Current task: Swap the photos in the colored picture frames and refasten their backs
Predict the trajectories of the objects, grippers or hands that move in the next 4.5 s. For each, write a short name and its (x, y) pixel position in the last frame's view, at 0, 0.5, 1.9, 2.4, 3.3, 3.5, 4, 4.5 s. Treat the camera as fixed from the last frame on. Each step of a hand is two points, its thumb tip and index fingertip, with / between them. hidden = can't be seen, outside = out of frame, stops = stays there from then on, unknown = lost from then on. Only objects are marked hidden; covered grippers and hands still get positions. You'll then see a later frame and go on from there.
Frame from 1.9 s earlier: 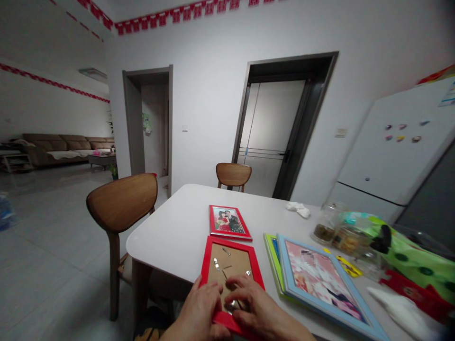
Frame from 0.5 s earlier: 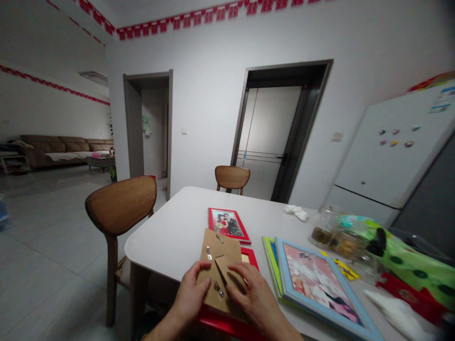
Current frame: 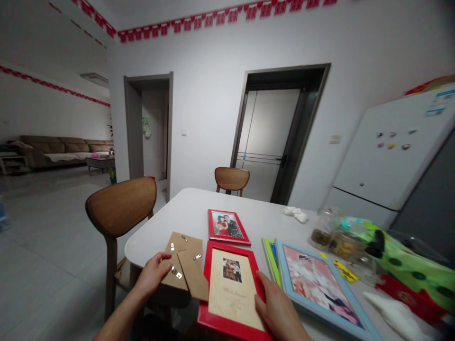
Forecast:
brown backing board: (185, 264) (175, 266) stops
purple wedding photo with cream card: (233, 285) (233, 285) (196, 276) (196, 276) (190, 252) (219, 260) (242, 287) (238, 283)
light blue picture frame: (318, 285) (318, 285) (318, 285) (318, 285) (311, 282) stops
green picture frame: (269, 262) (269, 262) (269, 262) (274, 271) (274, 284) (274, 290) stops
left hand: (172, 264)/(172, 258) (200, 285)/(201, 263) (177, 293)/(174, 273) (190, 307)/(204, 284) (175, 254)/(179, 245) (200, 264)/(203, 254) (219, 305)/(217, 275) outside/(226, 295)
right hand: (260, 295)/(258, 273) (266, 285)/(269, 265) (262, 292)/(263, 282) (283, 291)/(278, 281) unknown

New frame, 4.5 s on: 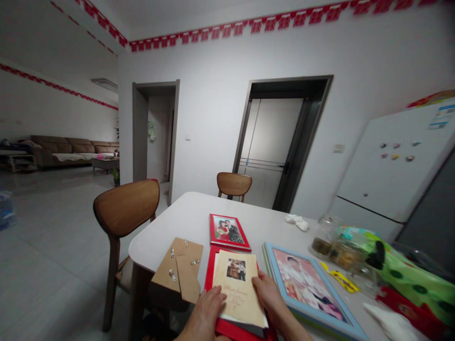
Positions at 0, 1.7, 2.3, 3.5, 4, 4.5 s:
red picture frame: (237, 289) (237, 289) (229, 293) (228, 291) (227, 293) (226, 295)
brown backing board: (179, 268) (207, 264) (228, 288) (228, 290) (226, 289) (223, 291)
purple wedding photo with cream card: (238, 286) (226, 299) hidden hidden hidden hidden
left hand: outside/(226, 297) (185, 271)/(198, 259) (229, 326)/(231, 304) (220, 337)/(219, 299) (220, 339)/(219, 299) outside/(219, 306)
right hand: (253, 279)/(242, 269) (233, 275)/(228, 274) (241, 313)/(236, 295) (241, 286)/(241, 290) (216, 277)/(211, 276) unknown

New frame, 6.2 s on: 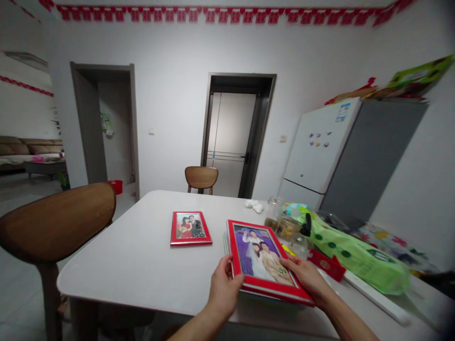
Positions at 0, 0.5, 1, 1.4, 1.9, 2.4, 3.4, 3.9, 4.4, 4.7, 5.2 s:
red picture frame: (262, 256) (259, 263) (256, 263) (246, 254) stops
purple wedding photo with cream card: (262, 254) (259, 261) (256, 261) (246, 253) stops
red picture frame: (190, 227) (190, 228) (183, 264) (183, 267) (170, 271) (183, 287) (188, 294) (186, 291) (187, 295) stops
brown backing board: hidden hidden hidden hidden (161, 277) (174, 293) (180, 297) (176, 293) (177, 296) (179, 294) (176, 284)
red-dress couple photo with white back: (190, 226) (190, 226) (183, 262) (183, 264) hidden hidden hidden hidden hidden hidden hidden
light blue picture frame: (229, 248) (229, 248) (236, 296) (240, 286) (244, 293) stops
green picture frame: (262, 298) (262, 298) (241, 300) (240, 288) (241, 302) stops
left hand: (245, 276)/(236, 254) (208, 254)/(205, 238) (182, 313)/(181, 281) (182, 303)/(186, 289) (141, 290)/(138, 267) (155, 332)/(151, 297) outside/(165, 317) outside/(170, 300) outside/(169, 306) outside/(168, 312) (166, 338)/(165, 291)
right hand: (278, 258)/(275, 262) (275, 258)/(273, 263) (276, 302)/(281, 280) (267, 287)/(273, 265) (184, 297)/(187, 275) (190, 315)/(186, 302) (201, 279)/(197, 285) (170, 282)/(170, 284) (177, 265)/(177, 261) (179, 276)/(179, 266) (188, 287)/(187, 275)

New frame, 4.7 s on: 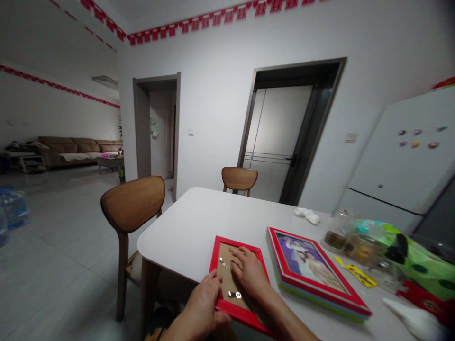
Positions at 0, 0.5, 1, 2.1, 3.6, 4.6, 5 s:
red picture frame: (240, 281) (242, 284) (240, 279) (242, 266) (242, 280) stops
brown backing board: (239, 278) (240, 268) (195, 255) (185, 258) stops
red-dress couple photo with white back: hidden hidden (239, 274) (241, 257) (209, 266) (249, 272) (243, 274)
left hand: (229, 324)/(227, 291) (229, 311)/(223, 272) (182, 255)/(184, 249) (262, 308)/(248, 266) (203, 297)/(215, 276) (225, 284)/(216, 257) (229, 308)/(227, 275)
right hand: (234, 263)/(232, 255) (247, 275)/(243, 264) (258, 279)/(258, 267) (259, 262)/(254, 266) (254, 291)/(251, 282) (264, 265)/(255, 256) (255, 262)/(248, 256)

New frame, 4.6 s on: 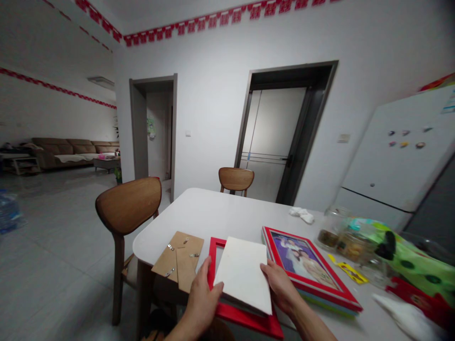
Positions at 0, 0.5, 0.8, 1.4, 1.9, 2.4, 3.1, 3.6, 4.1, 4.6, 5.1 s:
red picture frame: (238, 283) (238, 283) (238, 283) (238, 283) (238, 283) (235, 271) (234, 269) (233, 271) (232, 274) (233, 276) (232, 279)
brown backing board: (180, 260) (180, 260) (180, 260) (182, 255) (236, 277) (235, 269) (234, 266) (232, 268) (231, 271) stops
red-dress couple photo with white back: (243, 273) (238, 275) (233, 277) (234, 277) (234, 277) hidden hidden hidden hidden hidden hidden
left hand: (220, 285)/(211, 258) (224, 309)/(222, 276) (211, 310)/(216, 274) (167, 267)/(177, 254) (226, 296)/(232, 282) (233, 307)/(231, 282) (222, 304)/(226, 289) (216, 308)/(222, 290) (216, 307)/(221, 291) (220, 309)/(220, 281) (221, 317)/(226, 292)
right hand: (258, 265)/(250, 256) (250, 262)/(243, 256) (247, 268)/(252, 266) (190, 274)/(193, 256) (259, 305)/(252, 286) (259, 296)/(248, 281) (232, 303)/(227, 292) (235, 305)/(227, 295) (242, 284)/(235, 274) (250, 270)/(248, 277) (217, 266)/(215, 271)

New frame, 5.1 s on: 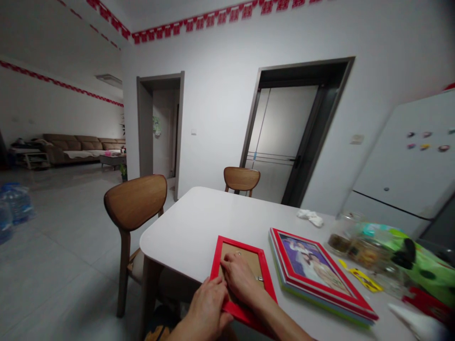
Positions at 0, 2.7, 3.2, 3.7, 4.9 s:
red picture frame: (314, 267) (314, 267) (314, 267) (314, 267) (240, 234)
red picture frame: (242, 279) (235, 272) (245, 272) (318, 247) (239, 219)
red-dress couple photo with white back: hidden (236, 268) (246, 269) (318, 246) (240, 216)
light blue picture frame: (318, 302) (318, 302) (318, 302) (318, 302) (236, 246)
green picture frame: (317, 307) (317, 307) (317, 307) (317, 307) (236, 250)
left hand: (230, 317)/(234, 292) (219, 289)/(209, 270) (230, 289)/(230, 289) (305, 257)/(306, 257) (219, 223)/(220, 224)
right hand: (224, 265)/(222, 271) (259, 279)/(258, 268) (273, 286)/(269, 271) (359, 273)/(351, 258) (266, 232)/(257, 233)

